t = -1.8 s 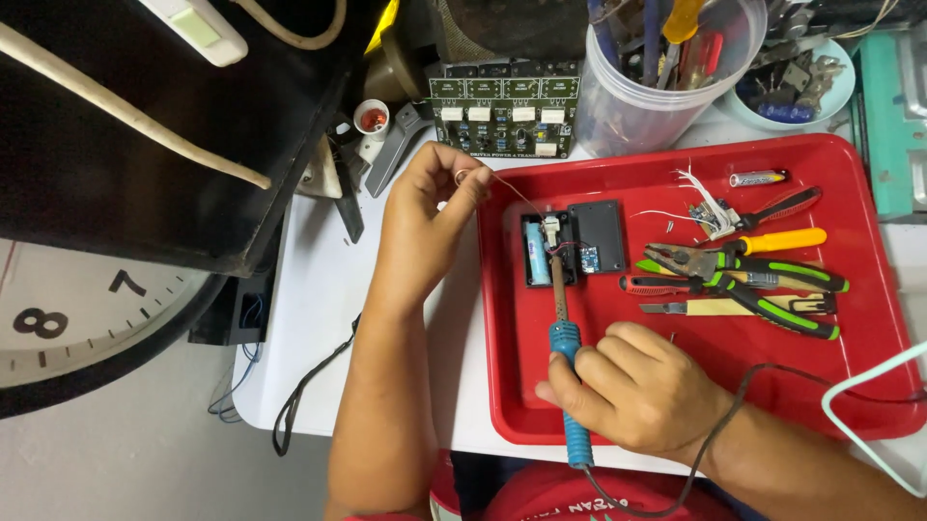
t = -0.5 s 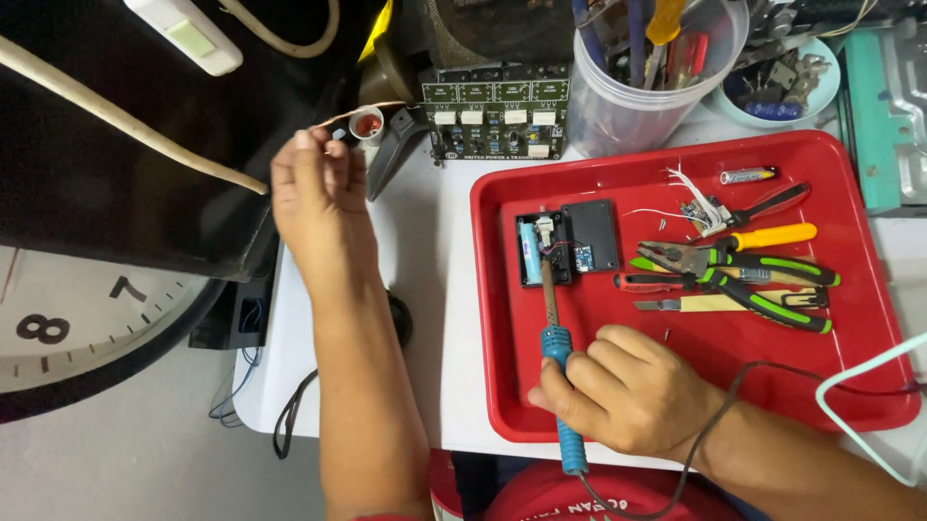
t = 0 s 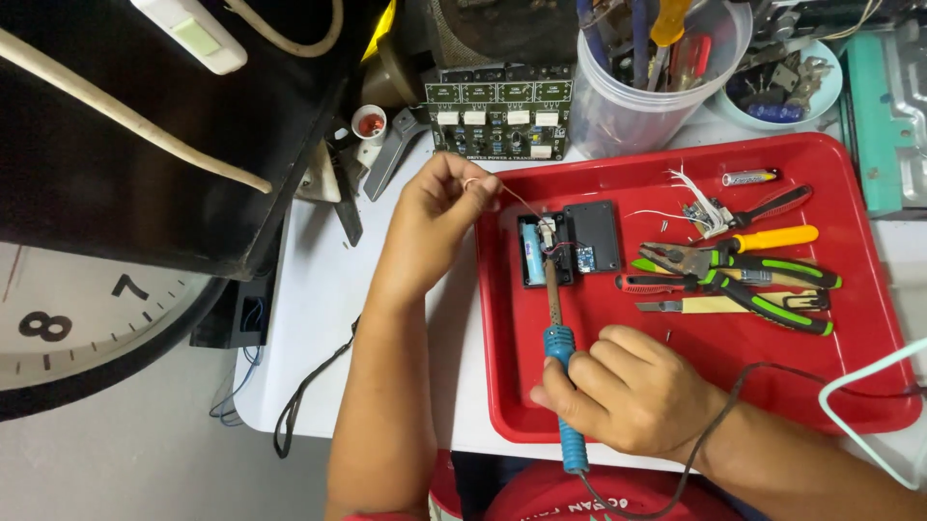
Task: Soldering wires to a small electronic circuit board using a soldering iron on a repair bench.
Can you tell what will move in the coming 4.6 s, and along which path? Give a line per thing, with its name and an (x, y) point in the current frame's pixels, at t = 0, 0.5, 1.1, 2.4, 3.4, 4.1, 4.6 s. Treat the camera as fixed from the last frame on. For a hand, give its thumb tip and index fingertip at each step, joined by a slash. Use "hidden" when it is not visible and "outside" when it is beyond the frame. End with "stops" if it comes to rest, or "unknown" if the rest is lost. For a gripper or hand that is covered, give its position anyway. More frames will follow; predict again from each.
coiled solder wire: (498, 184) (506, 195) (511, 199) (513, 203) (512, 199) (507, 196) (513, 200)
left hand: (489, 180)/(486, 188) (505, 193)/(496, 201) (512, 196)/(500, 205) (514, 200)/(505, 208) (513, 198)/(504, 205) (506, 192)/(500, 200) (515, 197)/(505, 206)

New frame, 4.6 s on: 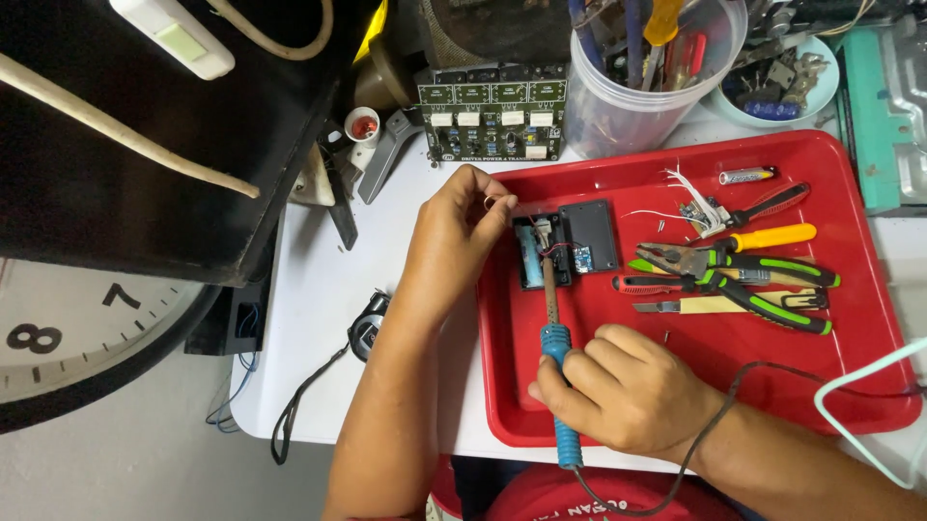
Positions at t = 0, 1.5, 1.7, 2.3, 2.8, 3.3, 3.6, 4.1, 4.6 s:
blue-handled soldering iron: (556, 347) (561, 349) (560, 348) (558, 347) (556, 347) (558, 348) (558, 347) (608, 319) (802, 161)
left hand: (510, 199)/(501, 209) (497, 191)/(487, 202) (498, 194)/(492, 199) (504, 197)/(495, 203) (507, 197)/(496, 204) (508, 198)/(497, 207) (507, 198)/(495, 205) (504, 194)/(499, 199) (497, 184)/(490, 195)
right hand: (526, 387)/(546, 369) (529, 382)/(551, 368) (530, 383)/(550, 366) (526, 385)/(549, 369) (525, 383)/(548, 367) (525, 383)/(548, 367) (528, 383)/(548, 366) (599, 347)/(610, 319) (861, 113)/(841, 143)

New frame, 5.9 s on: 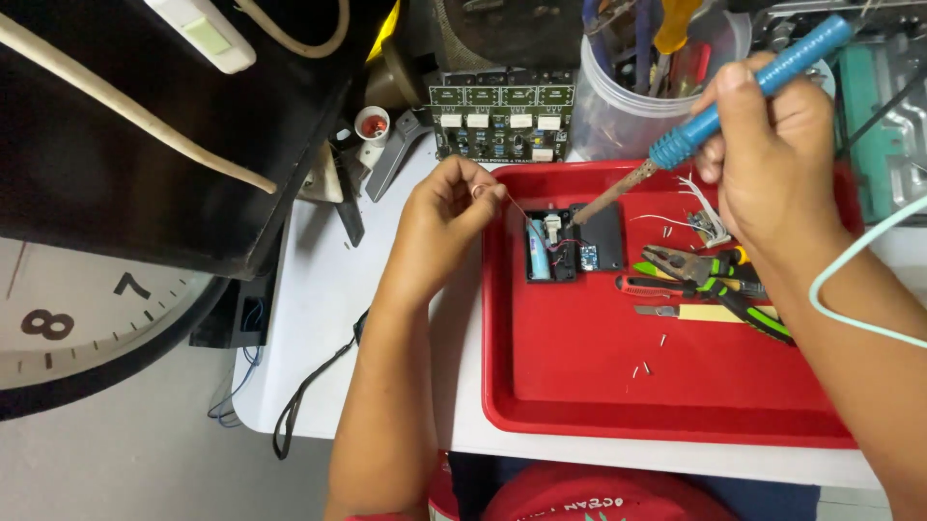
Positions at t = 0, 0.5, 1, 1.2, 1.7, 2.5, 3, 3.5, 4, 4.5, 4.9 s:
blue-handled soldering iron: (681, 143) (649, 157) (635, 161) (631, 159) (601, 156) (591, 164) stops
coiled solder wire: (503, 192) (515, 233) (554, 293) (555, 291) (553, 288) stops
left hand: (499, 189)/(488, 201) (517, 232)/(506, 244) (540, 319)/(545, 328) (537, 317)/(550, 317) (541, 311)/(547, 314) stops
right hand: (731, 67)/(713, 108) (680, 98)/(669, 129) (663, 106)/(654, 135) (656, 103)/(646, 134) (606, 101)/(608, 121) (588, 113)/(595, 134) stops

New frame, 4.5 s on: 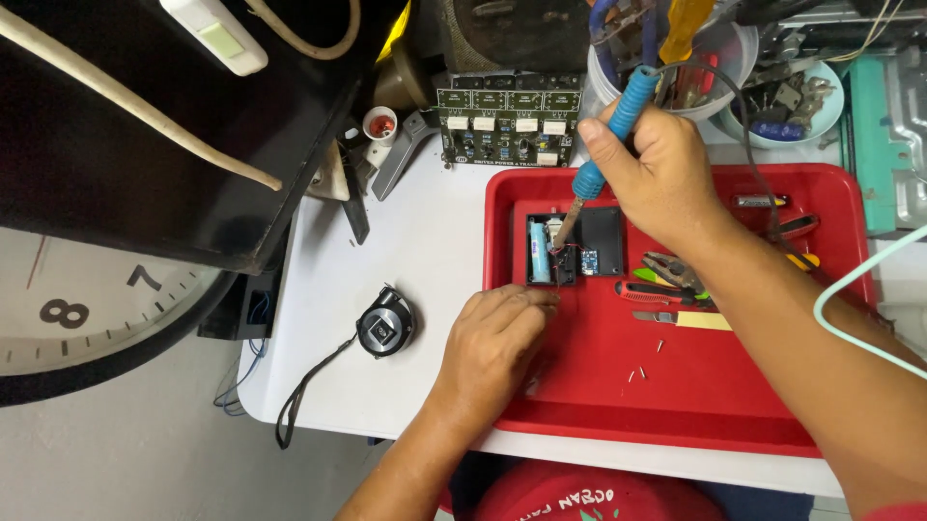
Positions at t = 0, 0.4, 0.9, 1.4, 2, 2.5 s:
blue-handled soldering iron: (592, 175) (591, 175) (592, 176) (704, 180) (709, 354) (829, 373)
coiled solder wire: (556, 291) (556, 290) (556, 289) (552, 306) (545, 343) (560, 348)
left hand: (538, 314)/(544, 321) (538, 315)/(544, 319) (541, 315)/(544, 322) (536, 327)/(537, 334) (536, 362)/(529, 374) (547, 370)/(546, 378)
right hand: (589, 125)/(595, 142) (589, 125)/(595, 144) (591, 125)/(595, 142) (759, 107)/(733, 141) (785, 346)/(755, 336) outside/(892, 347)

